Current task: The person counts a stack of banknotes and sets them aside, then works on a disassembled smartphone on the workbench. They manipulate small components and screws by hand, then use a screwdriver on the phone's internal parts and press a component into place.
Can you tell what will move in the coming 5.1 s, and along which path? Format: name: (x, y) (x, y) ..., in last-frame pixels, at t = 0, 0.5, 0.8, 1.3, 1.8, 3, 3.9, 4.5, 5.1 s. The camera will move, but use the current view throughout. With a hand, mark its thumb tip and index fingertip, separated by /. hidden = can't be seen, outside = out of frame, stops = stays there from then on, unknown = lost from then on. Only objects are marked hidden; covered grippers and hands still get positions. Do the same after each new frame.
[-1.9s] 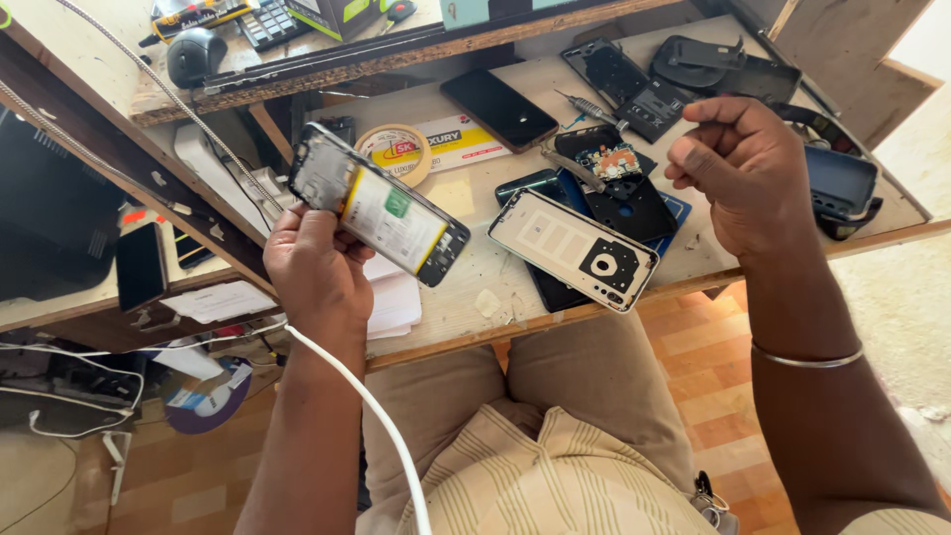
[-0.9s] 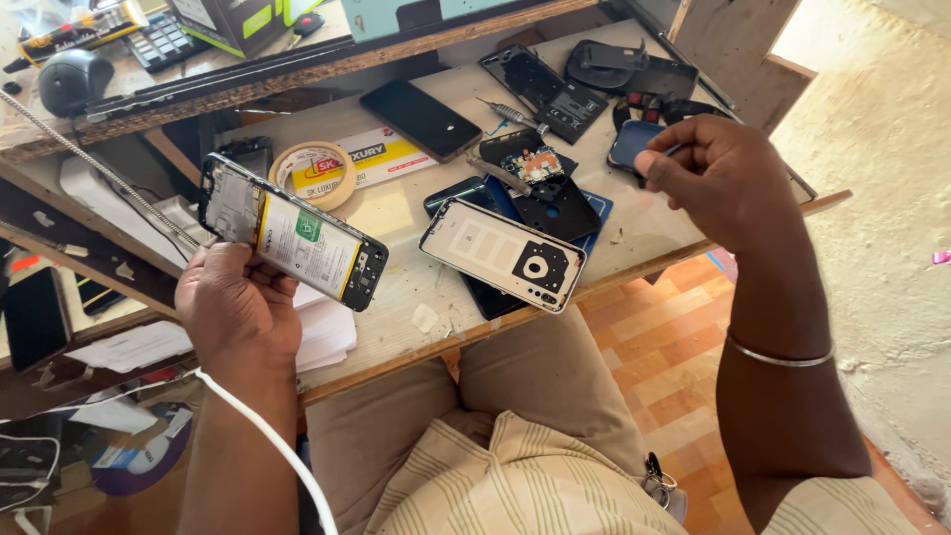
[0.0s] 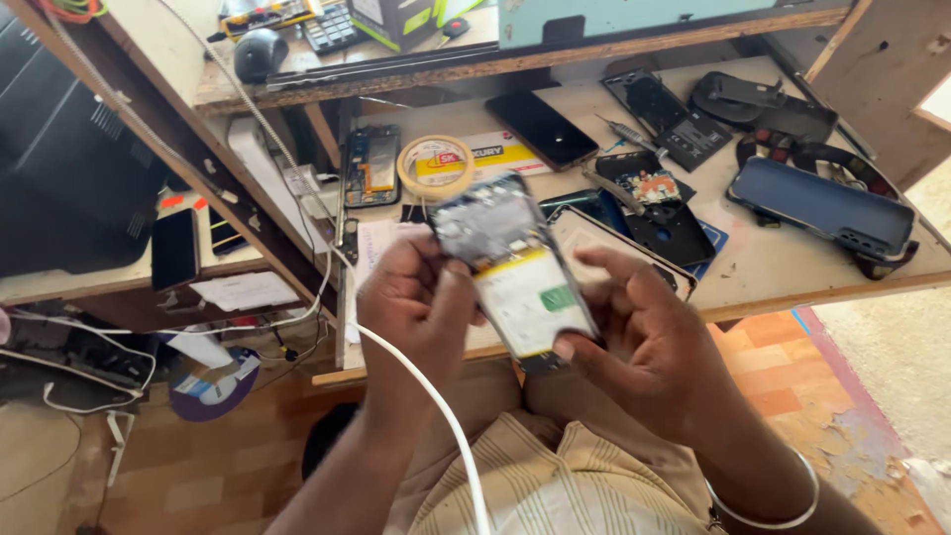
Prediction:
opened smartphone with exposed battery: (514, 275) (544, 328) (549, 327) (550, 326) (472, 285) (499, 239) (497, 260) stops
silver precision screwdriver: (629, 135) (629, 135) (629, 135) (629, 135) (629, 135) (634, 80) (595, 169) (576, 184) (574, 179)
left hand: (458, 265)/(466, 252) (486, 325)/(496, 296) (491, 338)/(498, 298) (511, 361)/(501, 295) (443, 272)/(449, 238) (485, 226)/(500, 194) (485, 240)/(499, 220) (489, 242)/(506, 222) (490, 245)/(507, 226)
right hand: (569, 346)/(582, 266) (581, 390)/(570, 332) (582, 391)/(573, 330) (581, 390)/(577, 326) (680, 247)/(703, 220) (644, 91)/(630, 76) (579, 198)/(572, 175) (566, 214)/(556, 190) (564, 204)/(554, 183)

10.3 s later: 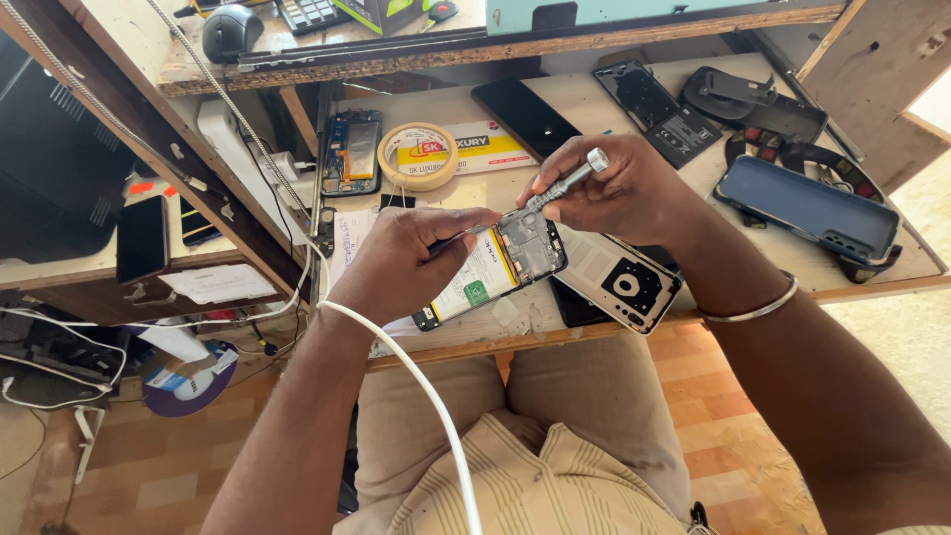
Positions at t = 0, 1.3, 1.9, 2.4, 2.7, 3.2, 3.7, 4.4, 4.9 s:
opened smartphone with exposed battery: (483, 263) (481, 265) (481, 266) (481, 262) (482, 261) (479, 261) (478, 264) (476, 259) (442, 212)
silver precision screwdriver: (560, 187) (557, 180) (557, 183) (558, 178) (558, 179) (560, 177) (554, 173) (603, 111) (595, 154)
left hand: (472, 242)/(497, 221) (471, 246)/(497, 224) (471, 246)/(496, 224) (472, 239)/(495, 219) (473, 238)/(495, 216) (470, 237)/(492, 218) (470, 240)/(494, 221) (464, 238)/(485, 216) (409, 190)/(412, 159)
right hand: (552, 211)/(545, 189) (552, 203)/(546, 181) (551, 205)/(545, 180) (548, 200)/(543, 178) (547, 200)/(542, 177) (545, 201)/(540, 177) (542, 200)/(532, 179) (586, 137)/(578, 122) (593, 167)/(607, 152)

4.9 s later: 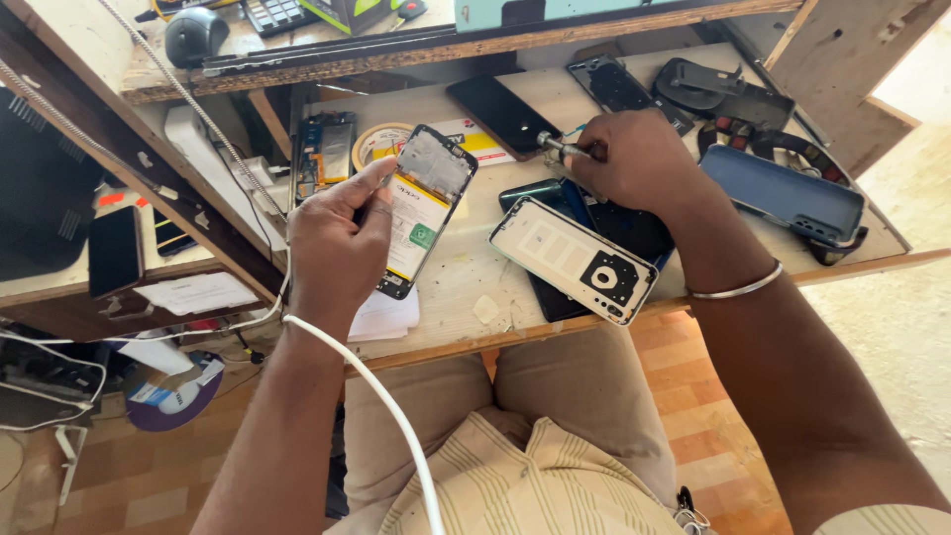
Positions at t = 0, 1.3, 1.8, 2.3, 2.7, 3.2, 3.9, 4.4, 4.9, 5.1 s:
opened smartphone with exposed battery: (419, 211) (426, 215) (440, 216) (436, 212) stops
silver precision screwdriver: (566, 147) (602, 145) stops
phone motherboard with copper patch: hidden (623, 180) (530, 158) (493, 239) (486, 256) (481, 152) (468, 162) (464, 168) stops
left hand: (385, 190)/(387, 159) (398, 193)/(401, 162) (410, 196)/(418, 162) stops
right hand: (570, 160)/(583, 145) (630, 176)/(654, 156) (543, 168)/(546, 158) (513, 242)/(512, 218) (508, 256)/(501, 240) (504, 163)/(500, 154) (489, 171)/(487, 163) (485, 174)/(480, 167) stops

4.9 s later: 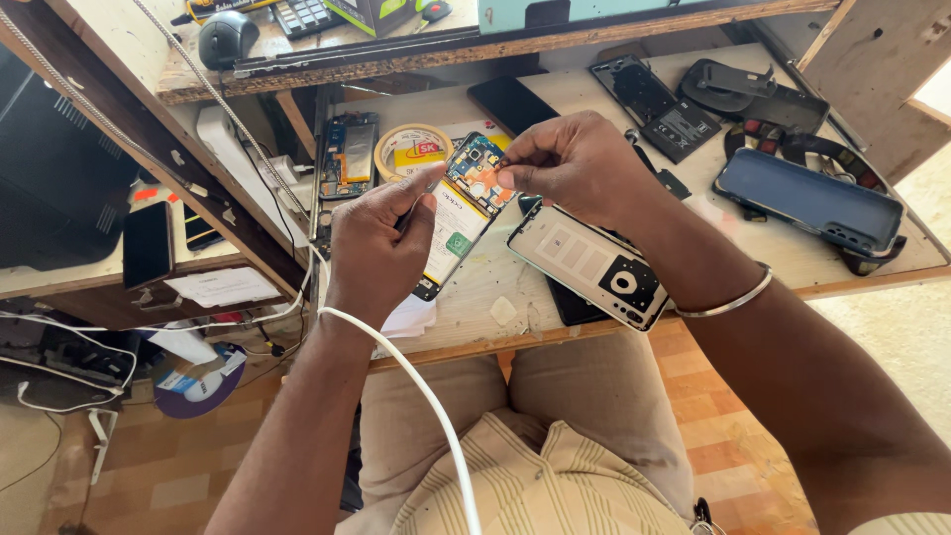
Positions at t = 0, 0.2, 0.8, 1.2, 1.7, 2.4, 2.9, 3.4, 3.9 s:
phone motherboard with copper patch: (481, 171) (481, 171) (479, 171) (485, 175) (497, 188) (493, 186) (471, 166) (477, 167) (480, 171)
left hand: (430, 198)/(442, 163) (430, 199)/(441, 164) (430, 200)/(441, 163) (435, 205)/(451, 169) (440, 208)/(459, 172) (436, 208)/(454, 172) (422, 197)/(433, 159) (428, 200)/(441, 162) (428, 204)/(443, 164)
right hand: (502, 179)/(502, 171) (500, 180)/(501, 172) (492, 184)/(509, 171) (488, 198)/(519, 149) (489, 162)/(486, 158) (503, 150)/(506, 154) (498, 182)/(510, 174) (499, 164)/(511, 169) (497, 168)/(512, 173)

